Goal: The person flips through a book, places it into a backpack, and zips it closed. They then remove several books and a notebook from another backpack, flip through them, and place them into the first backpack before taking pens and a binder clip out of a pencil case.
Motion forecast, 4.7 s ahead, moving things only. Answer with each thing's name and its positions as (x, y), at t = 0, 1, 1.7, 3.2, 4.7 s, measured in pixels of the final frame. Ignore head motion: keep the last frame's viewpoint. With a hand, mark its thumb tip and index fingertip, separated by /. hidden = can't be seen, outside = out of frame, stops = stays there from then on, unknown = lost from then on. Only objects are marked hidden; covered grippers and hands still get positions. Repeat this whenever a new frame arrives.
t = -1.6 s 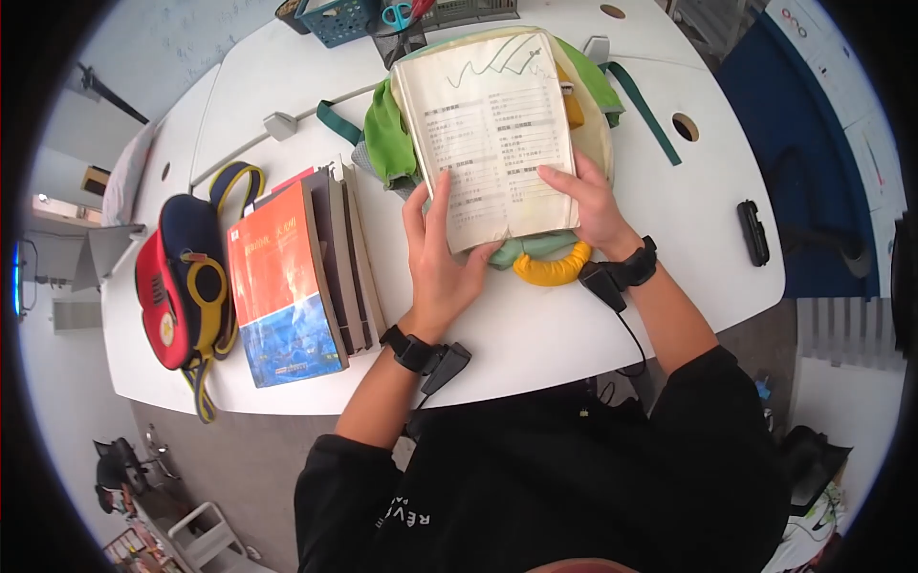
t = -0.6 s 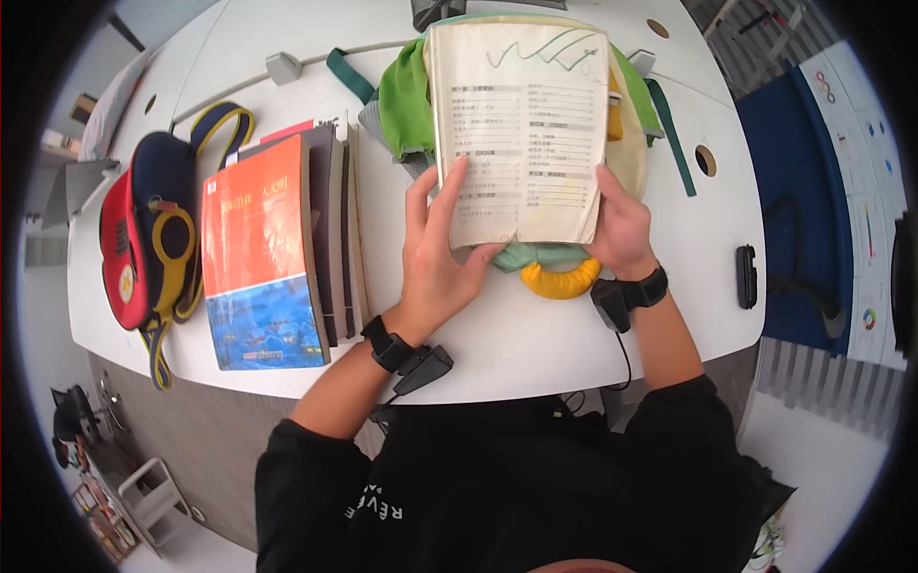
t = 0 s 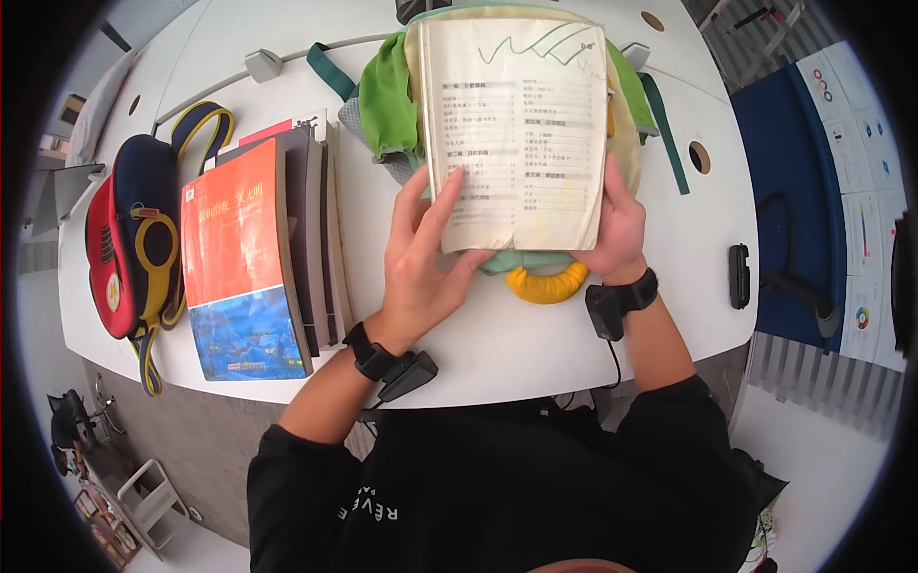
worn coverless paperback book: (514, 133) (496, 141) (485, 175) (486, 174) (476, 166)
left hand: (485, 250)/(464, 171) (457, 238)/(466, 199) (469, 207)/(461, 188) (356, 182)/(372, 158) (368, 183)/(380, 159)
right hand: (611, 158)/(555, 134) (564, 211)/(550, 137) (507, 273)/(512, 166) (599, 178)/(585, 121) (585, 179)/(580, 117)

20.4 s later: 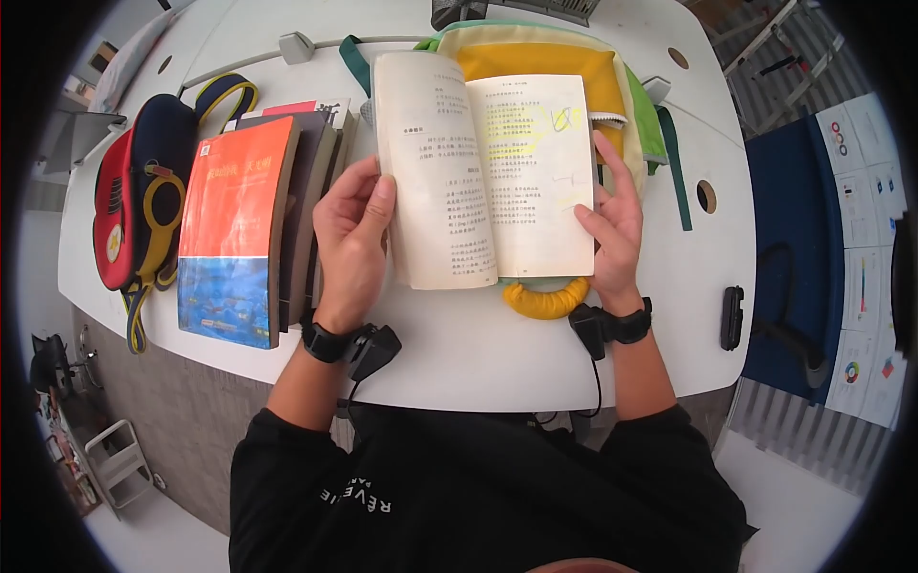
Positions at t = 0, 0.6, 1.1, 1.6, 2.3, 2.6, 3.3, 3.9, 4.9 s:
right hand: (582, 213)/(589, 143) (581, 212)/(579, 145) (581, 211)/(581, 145) (598, 197)/(584, 148) (577, 206)/(582, 144) stops

